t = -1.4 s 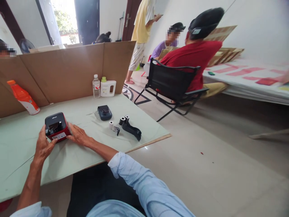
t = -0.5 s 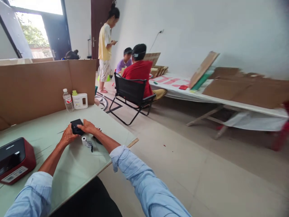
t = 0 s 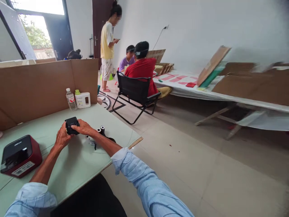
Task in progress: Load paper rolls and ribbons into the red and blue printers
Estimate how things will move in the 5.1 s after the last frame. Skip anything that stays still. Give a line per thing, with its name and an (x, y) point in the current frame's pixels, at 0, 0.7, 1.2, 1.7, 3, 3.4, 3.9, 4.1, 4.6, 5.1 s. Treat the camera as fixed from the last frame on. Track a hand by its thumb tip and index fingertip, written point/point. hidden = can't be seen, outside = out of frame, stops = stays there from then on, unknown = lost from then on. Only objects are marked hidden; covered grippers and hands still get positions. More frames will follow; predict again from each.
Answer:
small dark blue printer: (72, 125) (64, 147) stops
left hand: (73, 134)/(68, 122) (64, 156)/(59, 145) (60, 144)/(61, 144) (63, 151)/(62, 142) (57, 146)/(59, 139) (59, 146)/(60, 138) (59, 148)/(60, 138) (59, 148)/(60, 138) (60, 147)/(59, 138) (61, 141)/(59, 141)
right hand: (71, 127)/(75, 124) (69, 156)/(70, 142) stops

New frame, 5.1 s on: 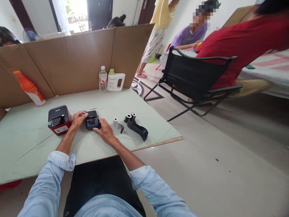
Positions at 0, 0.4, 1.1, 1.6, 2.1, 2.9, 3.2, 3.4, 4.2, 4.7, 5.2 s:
small white paper roll with gray tail: (117, 124) (117, 124) (117, 124) (117, 124) (117, 124) (117, 124) (117, 124) (117, 124) (120, 120) (118, 117) (113, 110)
small roll with dark printed strip: hidden hidden (91, 113) (91, 114) (90, 112) (108, 122) (114, 127) (115, 126) (119, 125) (116, 128) (116, 128)
left hand: (88, 114)/(86, 115) (86, 119)/(87, 111) (85, 123)/(88, 110) (87, 118)/(91, 115) (87, 113)/(90, 112) (108, 121)/(104, 122) (112, 130)/(110, 129) (105, 126)/(108, 127) (113, 126)/(119, 124) (113, 118)/(119, 113) (108, 112)/(113, 108)
right hand: (94, 128)/(96, 117) (94, 128)/(96, 117) (94, 127)/(96, 117) (94, 127)/(96, 117) (94, 127)/(96, 116) (109, 128)/(110, 122) (114, 127)/(113, 130) (122, 128)/(118, 125) (122, 119)/(120, 120) (122, 116)/(119, 117) (116, 107)/(114, 110)

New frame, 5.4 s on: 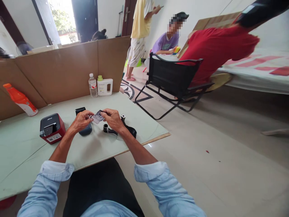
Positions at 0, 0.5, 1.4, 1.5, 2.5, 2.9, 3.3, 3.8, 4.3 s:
small white paper roll with gray tail: (97, 117) (81, 118) (83, 121) stops
left hand: (92, 120)/(95, 116) (79, 120)/(79, 117) (82, 123)/(83, 120) (82, 122)/(82, 120) (82, 122)/(82, 120) (82, 122)/(82, 120) (82, 121)/(82, 119) (82, 123)/(82, 121) (82, 124)/(83, 122)
right hand: (100, 112)/(98, 115) (104, 130)/(103, 128) (86, 119)/(83, 119) (87, 119)/(85, 118) (87, 121)/(85, 117) (86, 118)/(83, 118) stops

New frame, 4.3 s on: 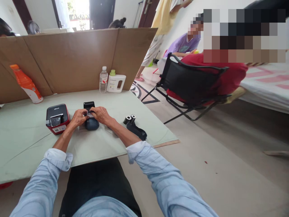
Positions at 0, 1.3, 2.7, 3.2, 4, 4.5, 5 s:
small dark blue printer: (92, 121) (90, 118) (91, 120) (92, 118) (93, 115) (109, 105) (110, 109)
left hand: (88, 117)/(89, 116) (84, 110)/(86, 104) (89, 130)/(87, 115) unknown
right hand: (91, 112)/(89, 112) (89, 121)/(89, 122) (93, 129)/(93, 115) (108, 124)/(104, 119) (97, 123)/(97, 110) (113, 112)/(112, 102) (109, 123)/(106, 120)

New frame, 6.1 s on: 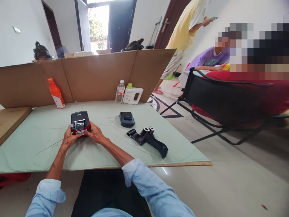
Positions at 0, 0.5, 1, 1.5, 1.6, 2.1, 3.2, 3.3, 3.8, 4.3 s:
red and black printer: (80, 124) (103, 128) (103, 128) (103, 127) (103, 127) (103, 127) (108, 118) stops
white roll with wide black strip: hidden hidden hidden hidden hidden hidden (102, 121) (101, 122) (101, 115) (153, 106)
left hand: (83, 133)/(77, 125) (103, 139)/(97, 125) (97, 135)/(97, 130) (97, 136)/(97, 129) (98, 136)/(96, 130) (97, 135)/(96, 131) (99, 121)/(101, 123) (99, 121)/(101, 121) (100, 122)/(102, 121) (135, 112)/(135, 113)
right hand: (85, 132)/(85, 122) (107, 137)/(108, 125) (107, 135)/(111, 121) (105, 137)/(109, 126) (105, 137)/(109, 126) (105, 137)/(109, 125) (105, 122)/(103, 120) (105, 120)/(102, 121) (105, 107)/(107, 111) (180, 101)/(175, 104)

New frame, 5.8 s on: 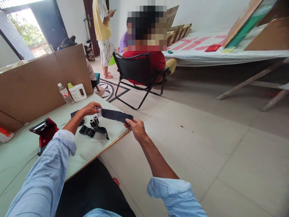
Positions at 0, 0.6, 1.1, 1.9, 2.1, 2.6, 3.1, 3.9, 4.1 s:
white roll with wide black strip: (110, 115) (110, 118) (104, 138) (92, 150) (89, 153) (89, 153) (84, 155) (91, 150) (102, 132)
left hand: (98, 112)/(102, 111) (99, 121)/(100, 118) (100, 145)/(100, 138) (84, 160)/(88, 152) (83, 163)/(86, 156) (85, 163)/(84, 145) (80, 162)/(77, 150) (83, 154)/(88, 147) (90, 135)/(96, 131)
right hand: (124, 119)/(124, 120) (124, 118)/(124, 121) (100, 143)/(99, 139) (88, 154)/(90, 153) (85, 158)/(85, 155) (85, 155)/(87, 149) (78, 159)/(81, 150) (84, 153)/(86, 144) (99, 135)/(99, 130)

